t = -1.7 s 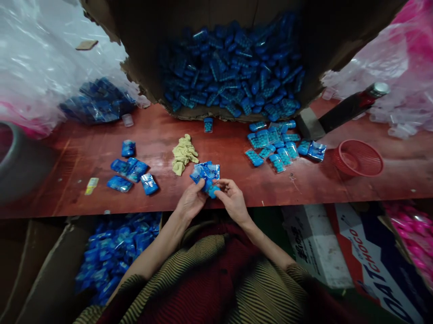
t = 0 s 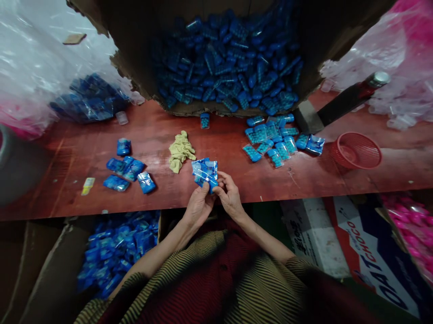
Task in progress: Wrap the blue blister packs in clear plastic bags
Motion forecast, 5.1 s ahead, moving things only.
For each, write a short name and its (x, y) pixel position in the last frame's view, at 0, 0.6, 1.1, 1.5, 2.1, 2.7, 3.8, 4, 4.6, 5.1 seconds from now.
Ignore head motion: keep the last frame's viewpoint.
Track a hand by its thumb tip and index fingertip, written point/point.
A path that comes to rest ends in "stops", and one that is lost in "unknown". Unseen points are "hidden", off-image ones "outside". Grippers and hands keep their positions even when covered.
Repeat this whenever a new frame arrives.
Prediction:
yellow cloth: (180, 151) (180, 151) (180, 151) (180, 151) (180, 151) (180, 151) (180, 151) (180, 151) (171, 160) (185, 149)
blue pack in printed sleeve: (206, 180) (199, 181) (196, 181) (191, 181) (143, 176) hidden hidden hidden hidden hidden
bunch of sleeved blue packs: (128, 169) (128, 169) (128, 169) (128, 169) (128, 169) (138, 168) hidden hidden hidden hidden
left hand: (210, 180)/(216, 181) (203, 180)/(207, 180) (201, 178)/(206, 178) (193, 178)/(201, 181) (158, 184)/(144, 173) (129, 170)/(114, 161) (96, 206)/(91, 197) (159, 168)/(153, 152) (171, 162)/(163, 149) (181, 159)/(179, 152)
right hand: (213, 186)/(215, 173) (208, 185)/(204, 179) (204, 183)/(201, 180) (200, 188)/(196, 181) (153, 175)/(145, 165) (118, 154)/(118, 150) (132, 161)/(130, 153) (182, 141)/(181, 133) (167, 149)/(168, 151) (196, 152)/(192, 149)

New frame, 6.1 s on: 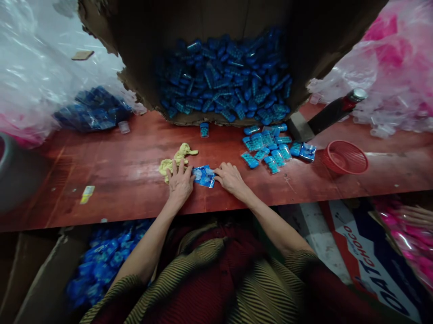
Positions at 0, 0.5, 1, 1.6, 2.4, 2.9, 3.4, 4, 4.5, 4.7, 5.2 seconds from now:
handful of blue blister packs: hidden hidden hidden hidden hidden hidden hidden (220, 103) (223, 111) (228, 117) (236, 130)
left hand: (194, 175)/(193, 166) (194, 176)/(195, 167) (194, 176)/(195, 168) (194, 175)/(193, 166) (202, 176)/(199, 171) (196, 176)/(196, 169) (193, 161)/(193, 158) (177, 105)/(172, 108) (216, 105)/(209, 101) (222, 108)/(218, 105) (237, 130)/(234, 127)
right hand: (214, 176)/(213, 172) (210, 176)/(211, 169) (214, 177)/(217, 175) (214, 176)/(214, 177) (206, 171)/(206, 166) (210, 168)/(209, 166) (209, 142)/(214, 134) (219, 92)/(220, 91) (224, 100)/(225, 95) (231, 107)/(230, 100) (240, 126)/(237, 116)

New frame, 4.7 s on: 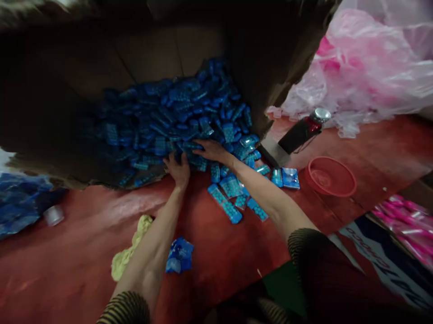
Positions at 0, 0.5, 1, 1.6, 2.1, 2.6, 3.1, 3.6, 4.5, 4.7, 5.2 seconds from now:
yellow cloth: (130, 252) (130, 252) (130, 252) (141, 242) (139, 253) (134, 260) (121, 293) stops
handful of blue blister packs: (195, 157) (208, 172) (215, 193) (210, 200) stops
blue printed plastic sleeve: (179, 257) (179, 257) (179, 257) (179, 257) (179, 257) (179, 257) (178, 256) (177, 260) (167, 286) (169, 281) (171, 274)
left hand: (183, 153)/(178, 149) (208, 176)/(203, 172) (178, 221)/(179, 209) (147, 258)/(131, 245) (137, 267)/(130, 255) (142, 277)/(142, 270) (151, 301)/(145, 280) (166, 290)/(162, 273) (166, 297)/(168, 280) (166, 286)/(167, 282) (166, 278)/(166, 276)
right hand: (193, 150)/(191, 140) (209, 172)/(203, 159) (220, 198)/(214, 182) (127, 253)/(130, 233) (183, 253)/(181, 245) (183, 252)/(184, 243) (181, 256)/(181, 244) (181, 249)/(184, 245) (172, 293)/(173, 277) (169, 290)/(171, 282) (173, 273)/(175, 276)

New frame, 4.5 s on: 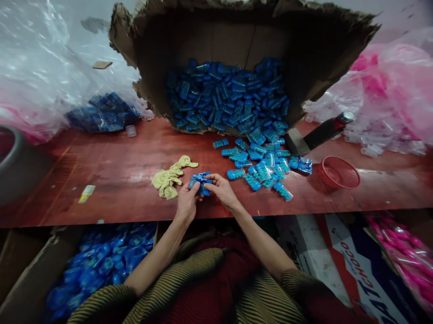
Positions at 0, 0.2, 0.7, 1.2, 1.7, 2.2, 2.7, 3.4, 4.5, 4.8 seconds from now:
blue blister pack: (235, 174) (235, 174) (235, 174) (235, 174) (235, 174) (235, 174) (235, 174) (228, 175) (218, 181) (216, 183)
left hand: (203, 182)/(200, 183) (200, 182)/(198, 185) (201, 178)/(198, 181) (206, 179)/(204, 180) (208, 175)/(205, 179) (205, 179)/(203, 184) (201, 179)/(201, 185) (198, 182)/(199, 187) (194, 179)/(198, 186) (193, 179)/(198, 185)
right hand: (205, 185)/(205, 181) (203, 184)/(202, 184) (204, 181)/(203, 186) (207, 180)/(207, 184) (212, 178)/(213, 187) (213, 179)/(213, 189) (216, 180)/(212, 177) (224, 180)/(220, 169) (220, 186)/(223, 174) (219, 189)/(223, 178)

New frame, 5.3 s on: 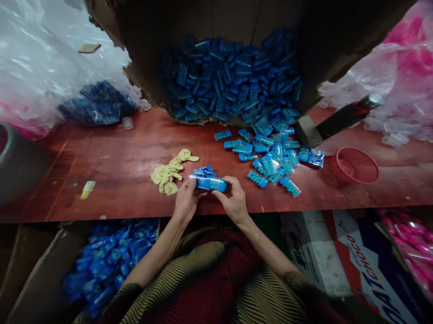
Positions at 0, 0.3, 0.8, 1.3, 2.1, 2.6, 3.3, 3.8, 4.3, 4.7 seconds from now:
yellow cloth: (170, 172) (170, 172) (170, 172) (170, 172) (170, 172) (170, 172) (170, 172) (170, 172) (170, 170) (178, 156)
blue printed plastic sleeve: (203, 183) (203, 182) (205, 184) (207, 187) (211, 188) (211, 189) (207, 188) (130, 184) (104, 177) (104, 177)
blue blister pack: (212, 184) (208, 187) (208, 188) (209, 190) (213, 191) (213, 191) (208, 189) (130, 184) (104, 177) (104, 177)
left hand: (198, 176)/(199, 180) (201, 178)/(200, 181) (203, 178)/(204, 178) (206, 187)/(214, 185) (212, 190)/(217, 190) (215, 190)/(217, 196) (213, 193)/(216, 199) (126, 186)/(142, 186) (179, 180)/(164, 167) (189, 169)/(174, 154)
right hand: (213, 192)/(219, 182) (211, 195)/(210, 188) (208, 197)/(211, 186) (208, 207)/(209, 172) (213, 203)/(211, 175) (214, 205)/(210, 176) (210, 202)/(207, 181) (208, 184)/(208, 175) (171, 164)/(183, 154) (176, 163)/(172, 165)

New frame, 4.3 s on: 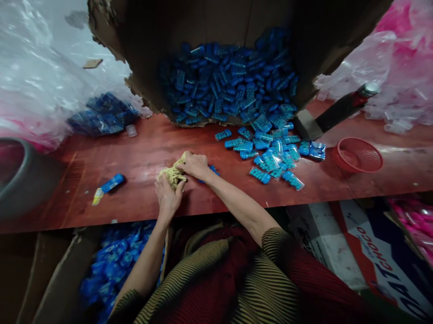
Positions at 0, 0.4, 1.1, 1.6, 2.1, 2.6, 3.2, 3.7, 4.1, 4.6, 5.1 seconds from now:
yellow cloth: (174, 173) (181, 158) (181, 164) (179, 166) (178, 171) stops
blue blister pack: (260, 175) (260, 175) (260, 175) (260, 175) (260, 175) (260, 175) (257, 174) (240, 175) (229, 179) (226, 183) (227, 183)
left hand: (184, 181)/(168, 170) (192, 171)/(177, 157) (182, 170)/(181, 160) (190, 179)/(178, 159) (208, 175)/(207, 177) (208, 174)/(206, 176) (204, 176)/(205, 178) (203, 177)/(206, 182) (203, 177)/(208, 182) (205, 177)/(210, 180) (208, 175)/(208, 179)
right hand: (175, 167)/(185, 156) (179, 165)/(176, 167) (188, 170)/(184, 172) (212, 175)/(211, 176) (209, 174)/(206, 168) (208, 171)/(208, 177) (249, 173)/(251, 167) (237, 178)/(235, 170) (224, 182)/(221, 172) (221, 188)/(217, 177) (221, 189)/(217, 177)

